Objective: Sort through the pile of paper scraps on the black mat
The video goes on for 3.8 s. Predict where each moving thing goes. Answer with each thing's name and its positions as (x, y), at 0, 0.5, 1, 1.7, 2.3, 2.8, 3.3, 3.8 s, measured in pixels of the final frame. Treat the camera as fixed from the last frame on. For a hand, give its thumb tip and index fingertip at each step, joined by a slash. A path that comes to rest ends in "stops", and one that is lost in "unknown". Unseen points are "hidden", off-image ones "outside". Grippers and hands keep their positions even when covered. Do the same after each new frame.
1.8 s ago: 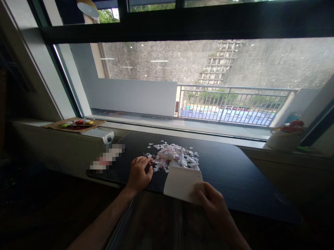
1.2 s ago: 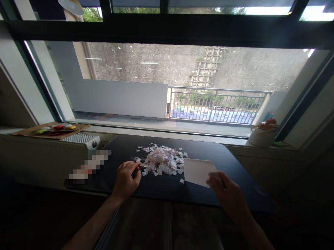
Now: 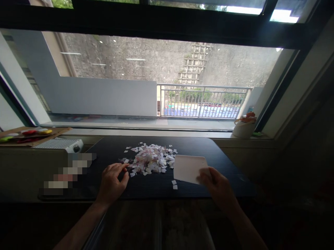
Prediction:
white plastic scraper: (190, 169) (196, 175) (198, 175) (201, 181) (190, 180) (201, 172) (199, 172) (194, 173)
right hand: (201, 173)/(199, 174) (206, 176)/(204, 179) (210, 177)/(208, 178) (212, 182)/(209, 182) (202, 181)/(199, 182) (210, 176)/(209, 177) (207, 175)/(206, 177) (205, 176)/(204, 178)

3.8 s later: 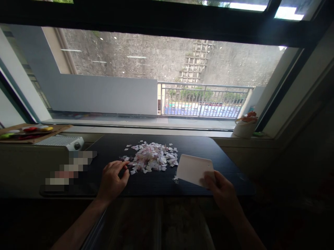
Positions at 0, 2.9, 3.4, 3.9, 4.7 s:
white plastic scraper: (195, 171) hidden hidden (194, 186) (196, 176)

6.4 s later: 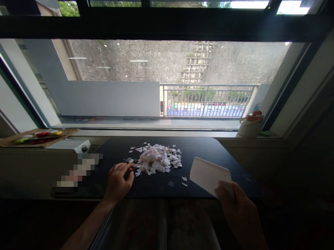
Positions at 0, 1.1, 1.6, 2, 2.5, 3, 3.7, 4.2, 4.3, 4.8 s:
white plastic scraper: (210, 178) (205, 177) (206, 176) (203, 179) (201, 174) (203, 175) (206, 181) (202, 182) (203, 180) (202, 183)
left hand: (132, 171)/(134, 165) (131, 171)/(134, 165) (131, 171)/(134, 165) (133, 171)/(136, 166) (180, 194)/(185, 185) (173, 191)/(178, 183) (135, 172)/(137, 167) stops
right hand: (218, 186)/(218, 185) (213, 182)/(213, 184) (213, 182)/(212, 183) (215, 183)/(213, 184) (210, 179)/(209, 181) (212, 179)/(211, 182) (219, 184)/(217, 186) (212, 184)/(211, 186) (214, 184)/(213, 185) (214, 186)/(212, 188)

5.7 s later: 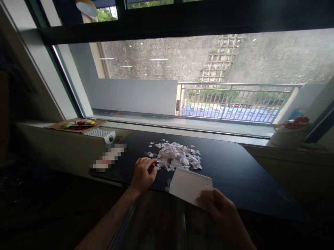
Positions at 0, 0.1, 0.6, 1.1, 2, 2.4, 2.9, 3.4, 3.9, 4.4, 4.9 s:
white plastic scraper: (191, 187) (193, 187) (181, 172) (170, 181) (214, 167) (211, 172) (214, 179) (215, 183) (221, 183) (224, 189) (220, 190)
left hand: (155, 166)/(158, 162) (155, 167)/(158, 162) (150, 162)/(154, 159) (147, 159)/(150, 157) (152, 162)/(153, 160) stops
right hand: (203, 193)/(203, 198) (204, 194)/(204, 198) (190, 179)/(190, 183) (179, 181)/(182, 184) (221, 174)/(219, 175) (220, 179)/(216, 180) (226, 185)/(224, 186) (225, 189)/(225, 195) (235, 190)/(236, 195) (237, 193)/(235, 196) (234, 193)/(232, 197)

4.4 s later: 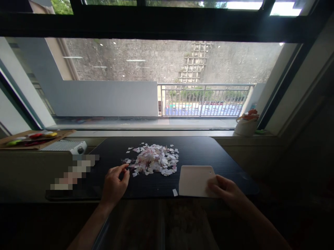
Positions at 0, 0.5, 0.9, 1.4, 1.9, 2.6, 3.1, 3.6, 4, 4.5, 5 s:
white plastic scraper: (198, 181) (195, 182) (188, 194) (172, 240) outside (186, 163) (181, 167) (191, 167) (189, 167) (192, 166) (196, 164)
left hand: (128, 170)/(129, 165) (128, 170)/(130, 165) (128, 170)/(130, 166) (128, 170)/(131, 166) (128, 170)/(131, 166) (128, 170)/(130, 166) (128, 170)/(130, 166) (128, 170)/(130, 166) (129, 170)/(131, 166) (143, 170)/(146, 170) (170, 179)/(173, 183)
right hand: (208, 182)/(207, 185) (205, 183)/(205, 187) (201, 193)/(201, 196) (183, 226)/(180, 229) outside (193, 169)/(192, 171) (190, 169)/(191, 172) (199, 170)/(198, 172) (198, 171)/(198, 174) (202, 169)/(200, 170) (204, 168)/(203, 171)

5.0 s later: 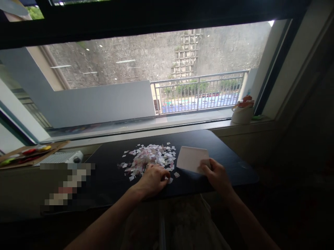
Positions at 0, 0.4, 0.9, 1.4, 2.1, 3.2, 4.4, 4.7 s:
left hand: (167, 179)/(171, 182) (158, 179)/(158, 182) (155, 176)/(156, 174) (153, 175)/(155, 174) (148, 175)/(149, 177) (160, 169)/(158, 173) (170, 173)/(172, 175) (176, 172)/(176, 175)

